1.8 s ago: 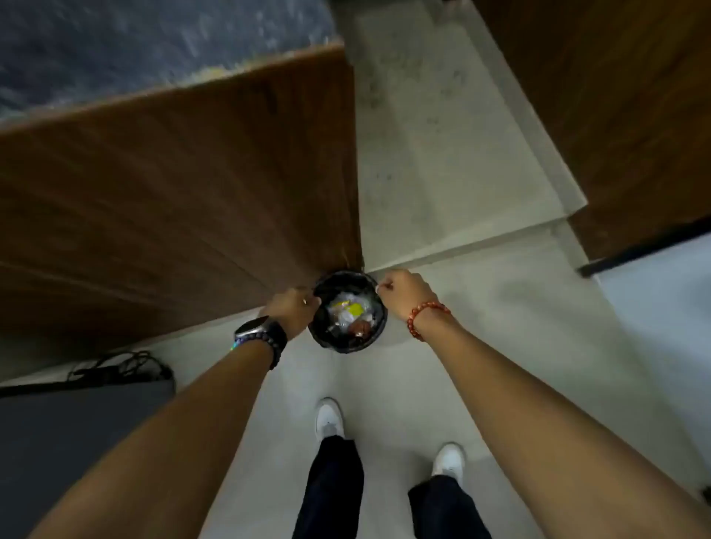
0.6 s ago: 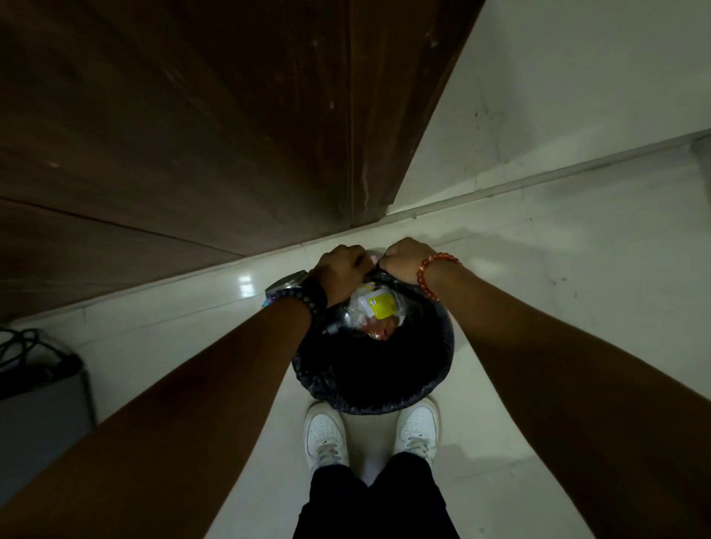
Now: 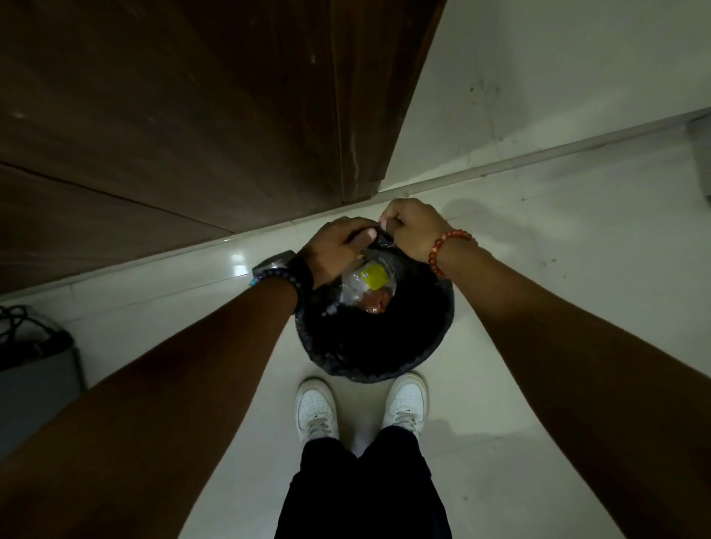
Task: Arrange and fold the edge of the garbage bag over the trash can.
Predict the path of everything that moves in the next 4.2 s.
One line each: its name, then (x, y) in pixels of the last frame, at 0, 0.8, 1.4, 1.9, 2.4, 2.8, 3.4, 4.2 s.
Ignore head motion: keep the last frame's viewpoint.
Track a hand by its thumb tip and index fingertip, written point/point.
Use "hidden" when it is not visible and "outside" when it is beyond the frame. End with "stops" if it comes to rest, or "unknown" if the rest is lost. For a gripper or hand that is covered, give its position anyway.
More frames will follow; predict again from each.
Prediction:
black garbage bag: (374, 309) (362, 288) (363, 305) (364, 300) (349, 299) (348, 294) (352, 295) (358, 297)
small round blue trash can: (374, 303) (361, 278) (360, 291) stops
left hand: (371, 231)/(375, 237) (326, 233)/(340, 200) (366, 253)/(368, 229) (336, 241)/(320, 225) (350, 264)/(356, 260) (333, 283)/(342, 254) (347, 270)/(355, 267) (357, 302)/(365, 283)
right hand: (388, 226)/(383, 233) (409, 251)/(422, 261) (404, 279)/(414, 267) (390, 353)/(408, 346) (356, 270)/(357, 268) (373, 272)/(377, 274) (363, 296)/(354, 298) (369, 275)/(366, 259)

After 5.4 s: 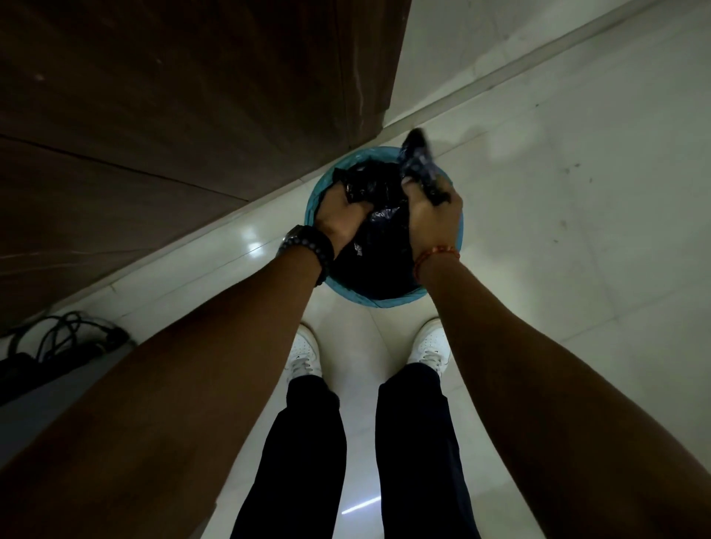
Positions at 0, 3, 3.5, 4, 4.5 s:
left hand: (375, 203)/(367, 186) (373, 208)/(385, 201) (377, 192)/(386, 202) (321, 173)/(314, 184) (376, 177)/(377, 193)
right hand: (407, 178)/(411, 172) (399, 206)/(398, 217) (366, 222)/(374, 181) (434, 229)/(427, 228) (422, 187)/(408, 196)

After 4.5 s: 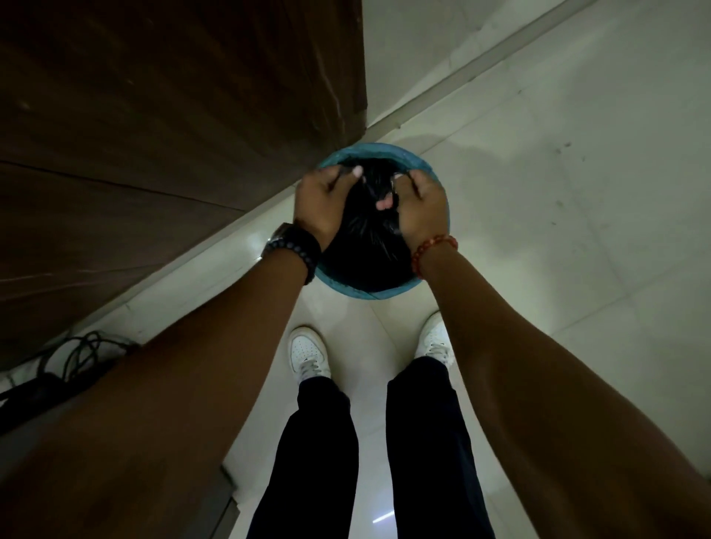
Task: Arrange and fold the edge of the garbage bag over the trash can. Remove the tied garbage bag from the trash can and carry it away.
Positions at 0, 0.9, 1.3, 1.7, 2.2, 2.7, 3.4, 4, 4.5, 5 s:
black garbage bag: (371, 226) (368, 229) (370, 230) (371, 230) (367, 224) (366, 225) (370, 228) (338, 251) hidden hidden
left hand: (355, 172)/(359, 187) (369, 174)/(380, 177) (365, 174)/(374, 175) (357, 171)/(358, 187) (338, 177)/(342, 188) (342, 187)/(340, 204) (368, 205)/(367, 188) (247, 232)/(249, 156) unknown
right hand: (400, 177)/(387, 187) (371, 194)/(363, 185) (376, 184)/(373, 183) (366, 212)/(376, 210) (390, 191)/(392, 195) (395, 201)/(399, 207) (366, 230)/(373, 199) (402, 227)/(421, 192) unknown

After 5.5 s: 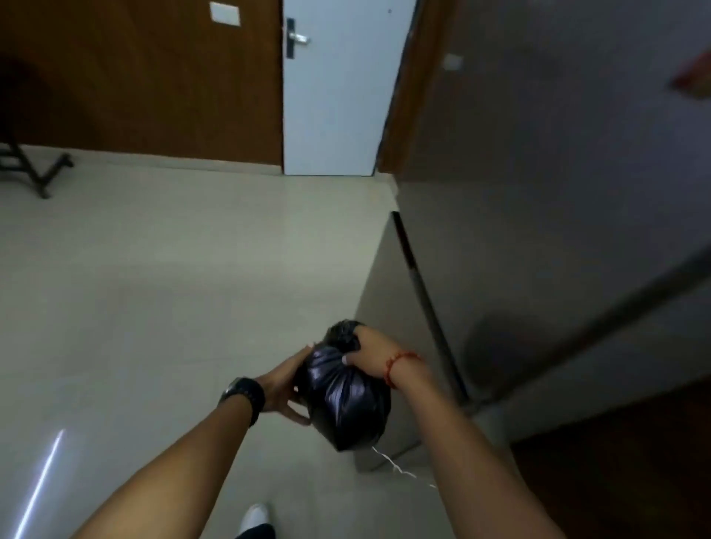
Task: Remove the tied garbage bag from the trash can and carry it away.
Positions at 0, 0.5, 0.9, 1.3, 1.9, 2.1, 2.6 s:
black garbage bag: (343, 389) (275, 214) (278, 140) (263, 111) (259, 83) (259, 78) (260, 50)
left hand: (319, 344)/(328, 368) (255, 193)/(269, 215) (265, 125)/(272, 140) (253, 103)/(258, 117) (260, 91)/(253, 84) (258, 86)/(248, 74) (259, 53)/(251, 43)
right hand: (343, 362)/(349, 343) (280, 199)/(286, 193) (288, 131)/(290, 131) (270, 102)/(271, 102) (267, 79)/(267, 81) (264, 75)/(265, 77) (266, 41)/(268, 45)

